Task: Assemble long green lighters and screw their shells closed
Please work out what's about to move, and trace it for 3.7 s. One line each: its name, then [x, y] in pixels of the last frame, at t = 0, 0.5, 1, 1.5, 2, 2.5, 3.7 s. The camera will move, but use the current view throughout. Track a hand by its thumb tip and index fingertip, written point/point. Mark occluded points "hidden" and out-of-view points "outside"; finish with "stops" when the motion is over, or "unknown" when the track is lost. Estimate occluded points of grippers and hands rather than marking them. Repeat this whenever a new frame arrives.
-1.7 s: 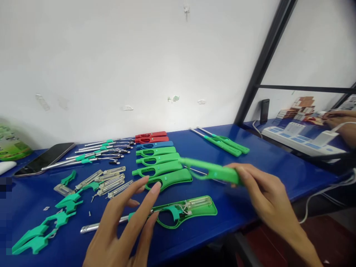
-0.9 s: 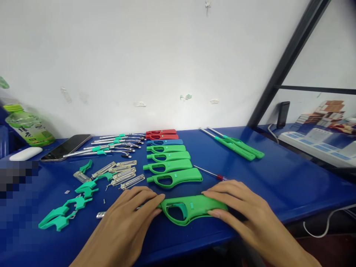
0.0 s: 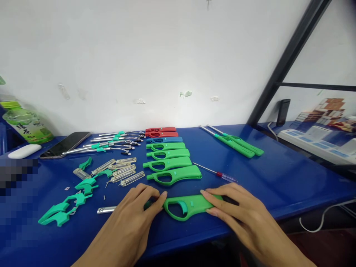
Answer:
green lighter shell cover: [192, 205] [193, 207] [197, 212] [199, 215] [186, 209] [184, 209] [182, 204]
green lighter body with metal tube: [172, 209] [168, 210] [171, 214] [172, 218] [168, 211] [167, 212] [157, 209]
left hand: [149, 205]/[173, 197] [145, 206]/[151, 203] [154, 214]/[163, 200] [139, 218]/[161, 204] [153, 216]/[167, 201] [157, 218]/[166, 216] [105, 191]/[104, 199]
right hand: [213, 209]/[199, 192] [211, 212]/[201, 197] [216, 219]/[201, 197] [215, 222]/[202, 202] [212, 211]/[193, 202] [206, 222]/[190, 204] [227, 184]/[221, 173]

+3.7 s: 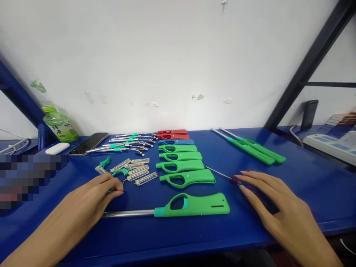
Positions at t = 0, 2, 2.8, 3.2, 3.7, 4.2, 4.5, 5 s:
green lighter shell cover: [195, 207] [196, 205] [198, 207] [168, 206] [168, 203] [166, 203] [166, 203] [166, 207]
green lighter body with metal tube: [170, 210] [156, 211] [158, 210] [159, 210] [159, 207] [158, 206] [158, 206] [157, 212]
screwdriver with red and purple handle: [234, 179] hidden [276, 188] [263, 180] [261, 177] [265, 176] [261, 178] [255, 179]
left hand: [123, 188]/[121, 195] [214, 200]/[221, 207] [223, 204]/[230, 210] [220, 194]/[226, 197] [215, 195]/[220, 197] [215, 195]/[220, 199] [216, 197]/[221, 199] [214, 210]/[223, 198]

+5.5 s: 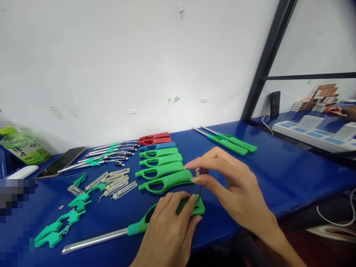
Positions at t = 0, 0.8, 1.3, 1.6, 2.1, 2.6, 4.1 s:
right hand: [196, 174]/[186, 169] [199, 177]/[193, 166] [201, 180]/[188, 172] [199, 174]/[190, 162] [202, 176]/[187, 167] [201, 177]/[193, 171] [197, 177]/[189, 175]

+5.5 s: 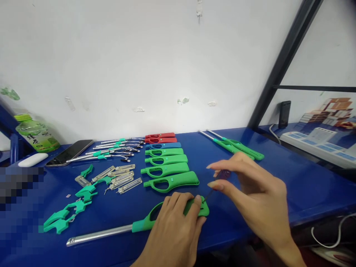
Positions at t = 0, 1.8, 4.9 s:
green lighter shell cover: [154, 217] [239, 156] [219, 159]
green lighter body with metal tube: [147, 223] [227, 149] [213, 152]
green lighter shell cover: [172, 181] [172, 181] [217, 169]
right hand: [207, 176]/[207, 167] [254, 162]/[262, 185] [230, 171]/[228, 167]

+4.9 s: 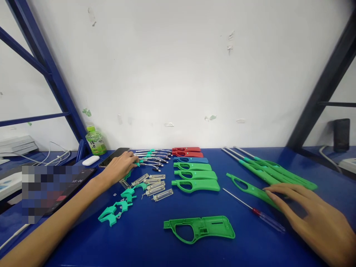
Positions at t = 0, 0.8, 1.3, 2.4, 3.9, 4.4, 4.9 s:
green lighter shell base half: [200, 227] [200, 227] [204, 231] [205, 239] stops
metal tube with teal collar and wires: [139, 161] [132, 172] [159, 224] [157, 237] [160, 232] stops
teal plastic trigger: [110, 219] [110, 219] [110, 219] [110, 219] hidden [112, 218] [158, 230]
left hand: [138, 168]/[139, 160] [131, 175]/[133, 170] [153, 225]/[161, 219] [154, 238]/[160, 245] [133, 217]/[138, 205] [108, 217]/[106, 215] [141, 230]/[142, 225]
right hand: [271, 197]/[267, 192] [260, 213]/[254, 200] [221, 241]/[209, 219] [222, 242]/[210, 228] [215, 240]/[205, 245] stops

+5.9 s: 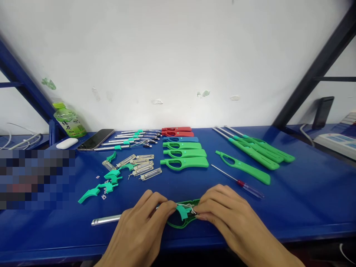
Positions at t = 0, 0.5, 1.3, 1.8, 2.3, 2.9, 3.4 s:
left hand: [161, 207]/[176, 209] [162, 207]/[179, 208] [156, 208]/[179, 204] [157, 209]/[178, 204] [158, 211]/[179, 205] [157, 214]/[178, 210] [155, 214]/[178, 207]
right hand: [200, 213]/[193, 217] [201, 212]/[193, 218] [200, 213]/[193, 213] [199, 202]/[192, 206] [195, 202]/[192, 209] [187, 191]/[186, 193] [199, 202]/[196, 210]

